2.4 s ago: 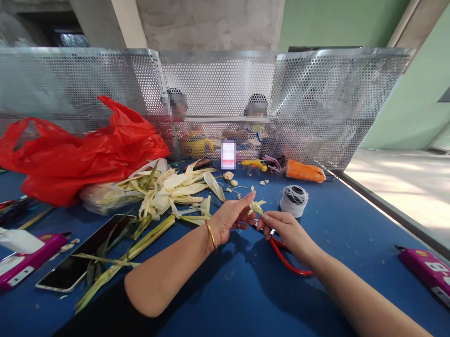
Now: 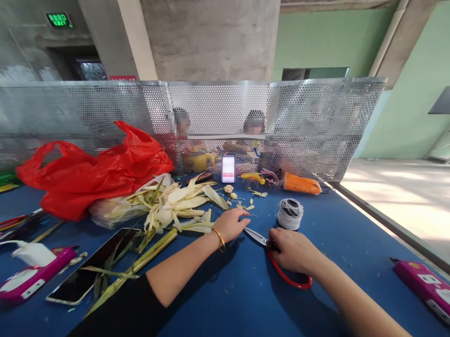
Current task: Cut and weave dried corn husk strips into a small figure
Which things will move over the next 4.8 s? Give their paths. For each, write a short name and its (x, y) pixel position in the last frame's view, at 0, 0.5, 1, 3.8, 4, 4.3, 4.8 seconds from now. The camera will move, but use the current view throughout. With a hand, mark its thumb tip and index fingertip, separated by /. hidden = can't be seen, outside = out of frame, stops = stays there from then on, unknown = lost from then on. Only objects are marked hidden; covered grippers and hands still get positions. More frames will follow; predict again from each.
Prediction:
left hand: (249, 220)/(252, 216) (236, 230)/(242, 236) (241, 247)/(244, 244) (239, 251)/(243, 249) (239, 252)/(244, 250) stops
right hand: (278, 249)/(272, 246) (265, 215)/(264, 216) (247, 177)/(248, 173) unknown

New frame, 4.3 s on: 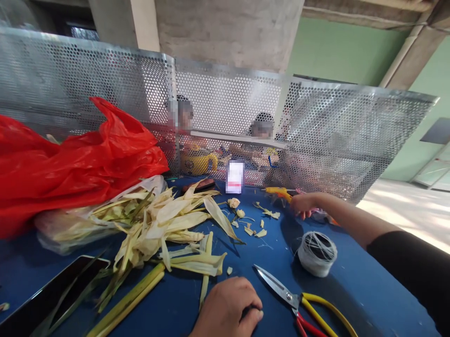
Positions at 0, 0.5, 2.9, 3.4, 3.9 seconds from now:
left hand: (254, 315)/(261, 314) (254, 319)/(263, 314) (259, 320)/(263, 315) (260, 323)/(264, 316) (262, 323)/(264, 321)

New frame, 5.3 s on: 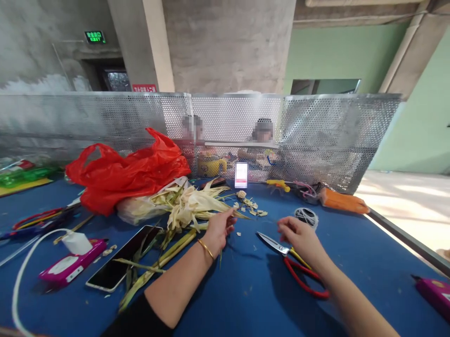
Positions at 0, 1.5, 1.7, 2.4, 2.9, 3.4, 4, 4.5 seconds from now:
red and yellow scissors: (291, 257) (270, 244) (271, 241) (269, 251) stops
long pale corn husk leaf: (238, 215) (235, 216) (235, 217) (255, 216) (250, 231) (248, 227) (253, 227) (245, 225)
left hand: (236, 208)/(235, 210) (236, 215)/(239, 221) (235, 214)/(238, 221) (262, 233)/(258, 244) (248, 215)/(247, 222) (241, 216)/(238, 225) (244, 215)/(240, 225) (239, 211)/(237, 220)
right hand: (281, 231)/(279, 234) (262, 245)/(262, 243) (263, 243)/(263, 241) (275, 226)/(274, 227) (255, 218)/(258, 228) (264, 186)/(267, 186) (255, 234)/(255, 228) (258, 241)/(248, 246)

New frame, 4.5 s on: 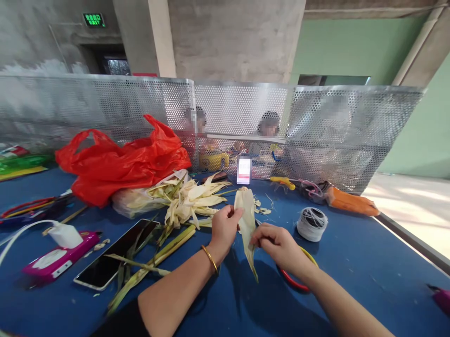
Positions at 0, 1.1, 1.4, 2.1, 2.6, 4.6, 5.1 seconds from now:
long pale corn husk leaf: (247, 223) (262, 217) (264, 239) (258, 266) (257, 268) (242, 233) (263, 266)
narrow corn husk strip: hidden hidden hidden hidden hidden (345, 288) (282, 219)
left hand: (242, 208)/(240, 217) (265, 232)/(259, 237) (264, 224)/(259, 226) (261, 222)/(260, 229) (259, 220)/(259, 230) (239, 208)/(234, 223) (267, 226)/(265, 232)
right hand: (262, 242)/(252, 246) (268, 213)/(270, 215) (262, 222)/(269, 227) (260, 222)/(263, 227) (260, 223)/(264, 228) (369, 239)/(351, 237) (263, 222)/(268, 228)

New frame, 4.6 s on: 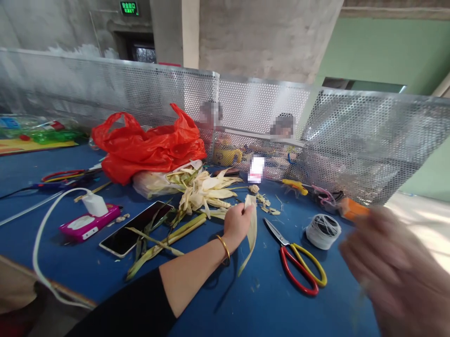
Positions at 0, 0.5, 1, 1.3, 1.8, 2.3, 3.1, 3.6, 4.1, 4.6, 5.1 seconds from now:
long pale corn husk leaf: (251, 229) (271, 264) (269, 268) (268, 270) (268, 262) (266, 264) (251, 237) (251, 238) (259, 259) (277, 269) (257, 260)
narrow corn husk strip: (360, 298) (295, 222) (292, 221) (289, 224) (296, 221) (290, 224) (313, 239) (339, 256) (291, 224) (291, 222) hidden
left hand: (251, 205)/(245, 218) (279, 226)/(275, 232) (274, 222)/(272, 232) (274, 223)/(272, 232) (274, 221)/(271, 229) (271, 220)/(269, 229) (252, 205)/(251, 216) (255, 205)/(255, 214) (278, 223)/(277, 230) (291, 239)/(289, 239) (279, 234)/(273, 232)
right hand: (393, 253)/(372, 249) (275, 221)/(278, 228) (272, 224)/(276, 230) (273, 226)/(277, 234) (276, 220)/(280, 227) (271, 225)/(274, 227) outside/(256, 322) (308, 273)/(308, 288) (272, 224)/(274, 224) (275, 225)/(276, 231) (273, 234)/(274, 215)

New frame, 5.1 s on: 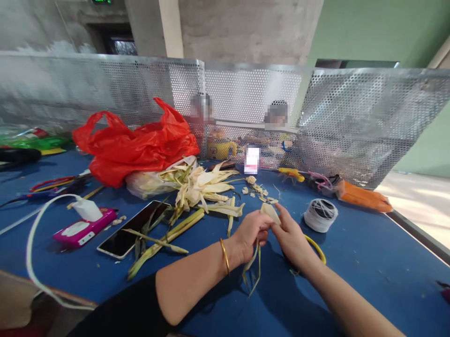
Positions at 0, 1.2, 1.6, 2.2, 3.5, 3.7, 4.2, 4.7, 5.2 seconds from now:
long pale corn husk leaf: (257, 248) (230, 216) (233, 221) (233, 235) (252, 246) (255, 251) (253, 254) (246, 260) (246, 251)
yellow-green corn husk leaf: (226, 209) (230, 209) (256, 215) (272, 218) (289, 254) (287, 255) (292, 245) (273, 242) (267, 242)
left hand: (277, 221)/(272, 219) (228, 209)/(225, 208) (259, 205)/(251, 210) (275, 217)/(260, 225) (278, 209)/(269, 218) (273, 206)/(268, 216) (280, 212)/(267, 217) (271, 211)/(262, 211) (274, 210)/(267, 215)
right hand: (272, 222)/(272, 203) (260, 230)/(258, 231) (268, 213)/(271, 203) (289, 200)/(283, 201) (273, 211)/(277, 215) (277, 208)/(282, 210) (276, 210)/(274, 215) (270, 211)/(273, 217) (272, 211)/(273, 215)

